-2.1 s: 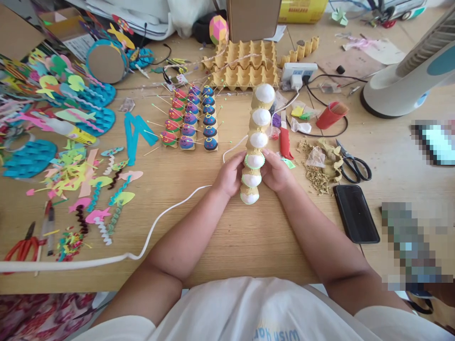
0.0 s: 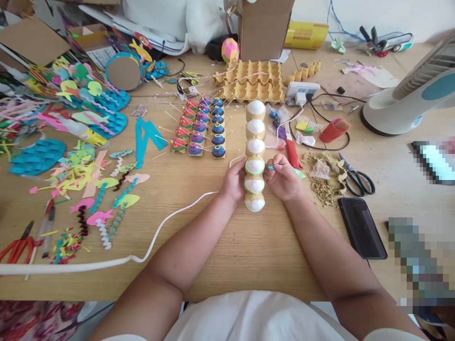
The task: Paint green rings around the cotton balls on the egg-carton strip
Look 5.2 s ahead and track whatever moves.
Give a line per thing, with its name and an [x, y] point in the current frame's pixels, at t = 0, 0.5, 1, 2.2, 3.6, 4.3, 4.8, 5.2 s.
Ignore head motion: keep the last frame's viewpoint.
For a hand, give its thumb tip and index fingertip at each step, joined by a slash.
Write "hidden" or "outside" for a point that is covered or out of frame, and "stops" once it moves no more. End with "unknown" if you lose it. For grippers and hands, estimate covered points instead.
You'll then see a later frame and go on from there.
right hand: [274, 163]/[278, 164] [270, 169]/[273, 168] [269, 169]/[271, 171] [271, 163]/[273, 169] stops

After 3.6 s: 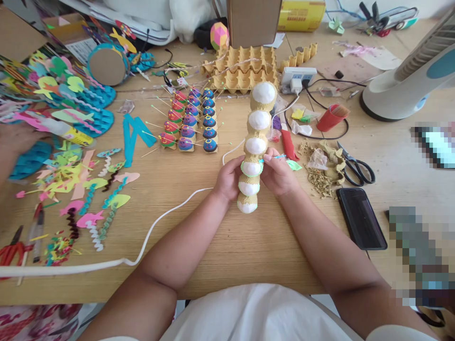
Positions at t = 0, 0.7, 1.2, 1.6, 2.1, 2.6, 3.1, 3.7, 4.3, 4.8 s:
left hand: [245, 154]/[249, 157] [244, 156]/[250, 157] [240, 153]/[246, 152] [240, 154]/[246, 150] [241, 154]/[248, 153] [240, 154]/[247, 152] [240, 154]/[245, 152] [243, 153]/[249, 151] [245, 150]/[256, 146] [249, 151]/[259, 150]
right hand: [263, 154]/[271, 162] [265, 154]/[270, 161] [265, 153]/[269, 162] [263, 153]/[268, 162] [262, 153]/[268, 162] [266, 154]/[270, 162] [262, 156]/[269, 163] [273, 146]/[275, 154] [273, 147]/[272, 152] [271, 147]/[271, 154]

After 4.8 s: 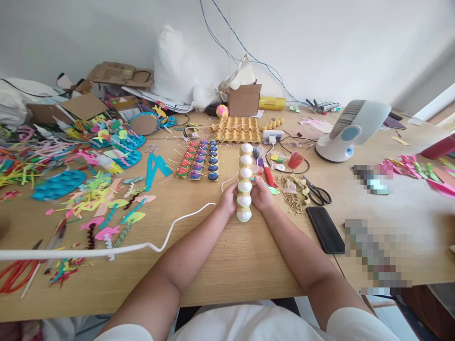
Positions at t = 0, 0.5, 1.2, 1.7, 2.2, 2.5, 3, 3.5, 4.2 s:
right hand: [255, 177]/[256, 182] [255, 176]/[256, 181] [253, 178]/[256, 181] [254, 180]/[256, 185] [251, 183]/[255, 187] stops

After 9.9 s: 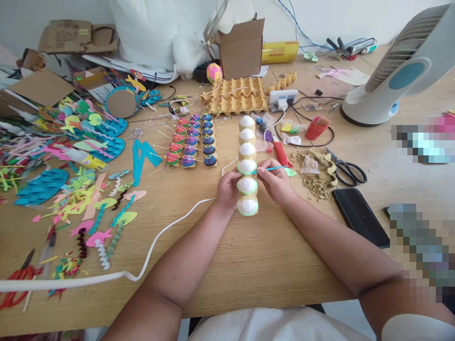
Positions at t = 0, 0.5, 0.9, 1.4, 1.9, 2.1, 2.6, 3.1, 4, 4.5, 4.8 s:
left hand: [241, 173]/[244, 167] [239, 173]/[240, 164] [241, 172]/[241, 165] [242, 172]/[244, 164] [243, 171]/[247, 165] [243, 171]/[247, 164] [243, 171]/[247, 165] [247, 170]/[251, 164] [248, 172]/[251, 167] [246, 168]/[251, 165] [246, 166]/[251, 163]

